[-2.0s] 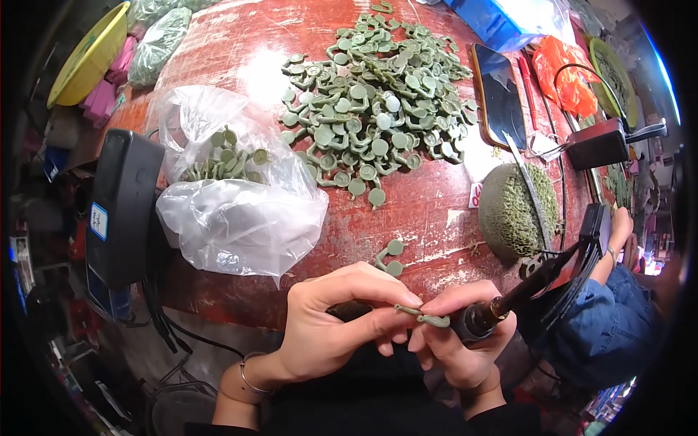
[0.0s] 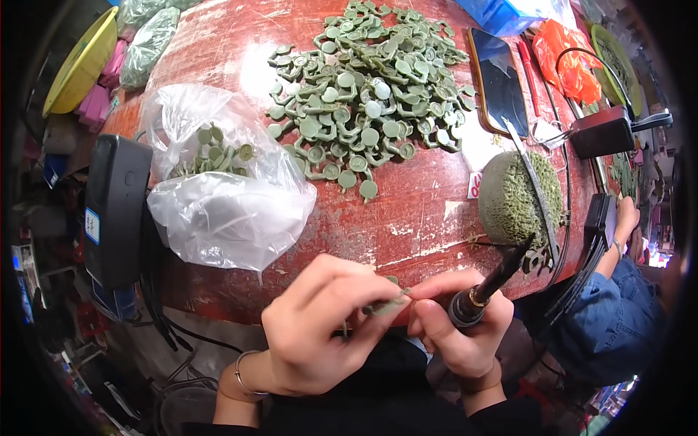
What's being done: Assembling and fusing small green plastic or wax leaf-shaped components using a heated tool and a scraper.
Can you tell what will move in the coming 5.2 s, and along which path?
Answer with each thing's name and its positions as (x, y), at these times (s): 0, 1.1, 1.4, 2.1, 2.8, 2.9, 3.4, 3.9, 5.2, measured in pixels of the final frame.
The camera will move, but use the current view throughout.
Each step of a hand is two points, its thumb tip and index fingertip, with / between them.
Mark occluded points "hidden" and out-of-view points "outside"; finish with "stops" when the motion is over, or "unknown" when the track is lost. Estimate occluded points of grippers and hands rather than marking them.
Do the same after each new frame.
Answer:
black soldering iron: (470, 304) (560, 165) (562, 163) (570, 187) stops
flat metal scraper blade: (536, 187) (536, 187) (536, 187) (536, 187) (523, 293) (522, 287) (466, 337) (463, 326) (473, 323)
handful of green wax pieces: (347, 327) (337, 281) (336, 277) (338, 268) (342, 282) (343, 282) (332, 280) (334, 284) (351, 290)
green two-disc wax piece: (387, 302) (373, 282) (374, 273) (386, 253) (389, 268) (389, 268) (382, 267) (380, 263) (394, 266)
left hand: (390, 302)/(385, 289) (367, 286)/(359, 276) (367, 270)/(371, 261) (371, 256)/(383, 229) (377, 267)/(388, 241) (376, 267)/(387, 239) (372, 267)/(382, 242) (374, 273)/(388, 242) (392, 271)/(397, 242)
right hand: (417, 306)/(417, 290) (560, 172)/(564, 168) (561, 175)/(564, 171) (544, 249)/(557, 224) (521, 282)/(525, 278) (486, 265)/(483, 259) (429, 330)/(424, 300) (432, 324)/(425, 294) (462, 327)/(449, 294)

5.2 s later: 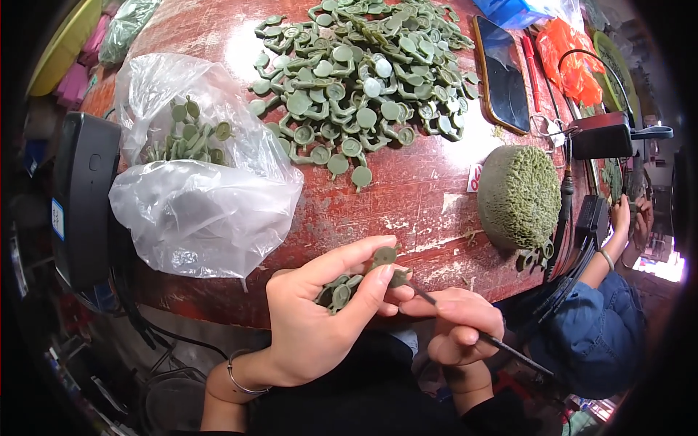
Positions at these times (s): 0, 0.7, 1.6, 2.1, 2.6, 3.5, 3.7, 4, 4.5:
flat metal scraper blade: (480, 334) (479, 330) (474, 333) (480, 326) (484, 328) (472, 336) (477, 335) (486, 325) (488, 307)
green two-disc wax piece: (389, 266) (389, 265) (393, 265) (392, 267) (395, 266) (393, 266) (393, 266) (395, 268) (397, 281)
left hand: (386, 271)/(392, 239) (381, 269)/(389, 239) (383, 268)/(391, 241) (387, 268)/(393, 242) (388, 267)/(393, 243) (386, 269)/(394, 244) (386, 269)/(395, 244) (386, 270)/(395, 243) (391, 284)/(405, 255)
right hand: (462, 333)/(447, 297) (454, 333)/(441, 301) (450, 336)/(438, 304) (457, 330)/(445, 296) (453, 330)/(442, 298) (447, 342)/(438, 304) (452, 341)/(443, 304) (468, 332)/(452, 299) (469, 309)/(440, 282)

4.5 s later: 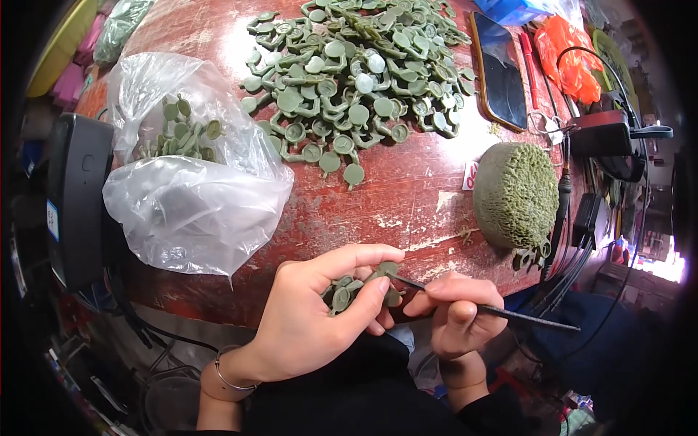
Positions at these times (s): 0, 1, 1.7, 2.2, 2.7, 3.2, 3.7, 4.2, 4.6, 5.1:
flat metal scraper blade: (483, 307) (494, 301) (431, 288) (429, 272) (445, 277) (425, 290) (465, 328) (454, 348) (460, 331) (446, 338)
handful of green wax pieces: (344, 293) (344, 288) (284, 276) (343, 237) (334, 259) (335, 287) (338, 304) (348, 309) (326, 320) (312, 336)
green two-disc wax piece: (389, 281) (391, 277) (366, 194) (386, 203) (396, 223) stops
green two-disc wax piece: hidden hidden hidden hidden hidden (380, 266) (409, 305) (401, 313) (400, 311) (407, 340)
left hand: (384, 284)/(399, 255) (382, 281)/(399, 253) (338, 265)/(332, 238) (356, 251)/(339, 208) (351, 262)/(344, 236) (360, 267)/(362, 250) (398, 305)/(397, 287) (402, 317)/(399, 305) (391, 319)/(394, 296) (386, 342)/(397, 338)
right hand: (463, 310)/(434, 282) (468, 295)/(440, 272) (394, 256)/(386, 237) (395, 244)/(400, 221) (410, 241)/(414, 223) (378, 273)/(390, 247) (399, 313)/(425, 287) (391, 324)/(420, 304) (398, 321)/(420, 299) (393, 327)/(400, 309)

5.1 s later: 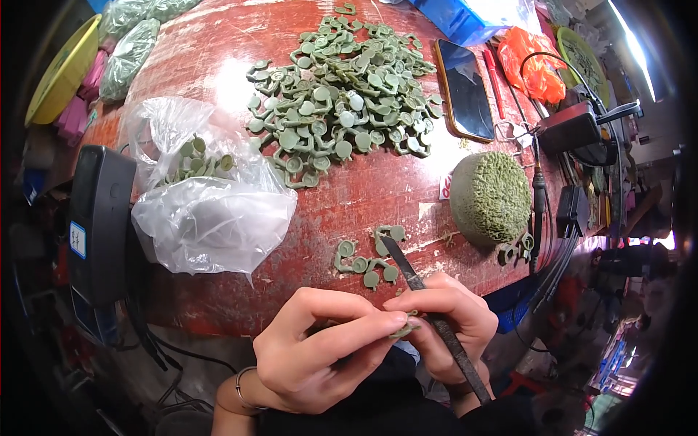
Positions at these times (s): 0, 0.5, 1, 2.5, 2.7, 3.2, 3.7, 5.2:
black soldering iron: (539, 184) (539, 184) (539, 184) (427, 310) (427, 310) (430, 309) (430, 310) (423, 304)
flat metal scraper blade: (438, 320) (429, 316) (554, 230) (454, 334) (454, 333) (456, 333) (455, 333) (452, 315)
handful of green wax pieces: (324, 328) (320, 337) (314, 324) (292, 301) (290, 301) (291, 299) (291, 299) (296, 301)
green two-disc wax piece: (405, 325) (400, 323) (359, 291) (342, 277) (342, 277) (345, 276) (345, 276) (352, 288)
left hand: (387, 330)/(394, 319) (385, 334)/(398, 327) (346, 290)/(359, 283) (328, 291)/(338, 270) (326, 291)/(338, 270) (330, 292)/(340, 268) (331, 292)/(339, 268) (340, 299)/(348, 275)
right hand: (392, 318)/(395, 299) (395, 311)/(392, 291) (555, 200)/(554, 193) (407, 326)/(440, 299) (407, 328)/(440, 299) (408, 328)/(441, 300) (407, 327)/(441, 300) (389, 330)/(417, 295)

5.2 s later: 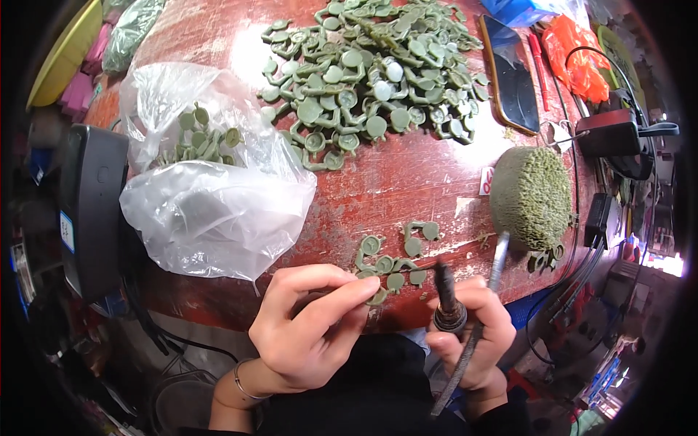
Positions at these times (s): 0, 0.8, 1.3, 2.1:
flat metal scraper blade: (478, 329) (463, 351) (475, 332) (476, 338)
handful of green wax pieces: (309, 302) (333, 320) (321, 315) (325, 316)
green two-disc wax piece: (374, 291) (403, 300) (370, 276) (369, 278)
left hand: (358, 300)/(372, 279) (388, 307)/(394, 284) (362, 289)/(364, 272) (355, 290)/(361, 269)
right hand: (408, 338)/(443, 302) (402, 318)/(417, 301) (419, 326)/(452, 294) (418, 334)/(453, 308)

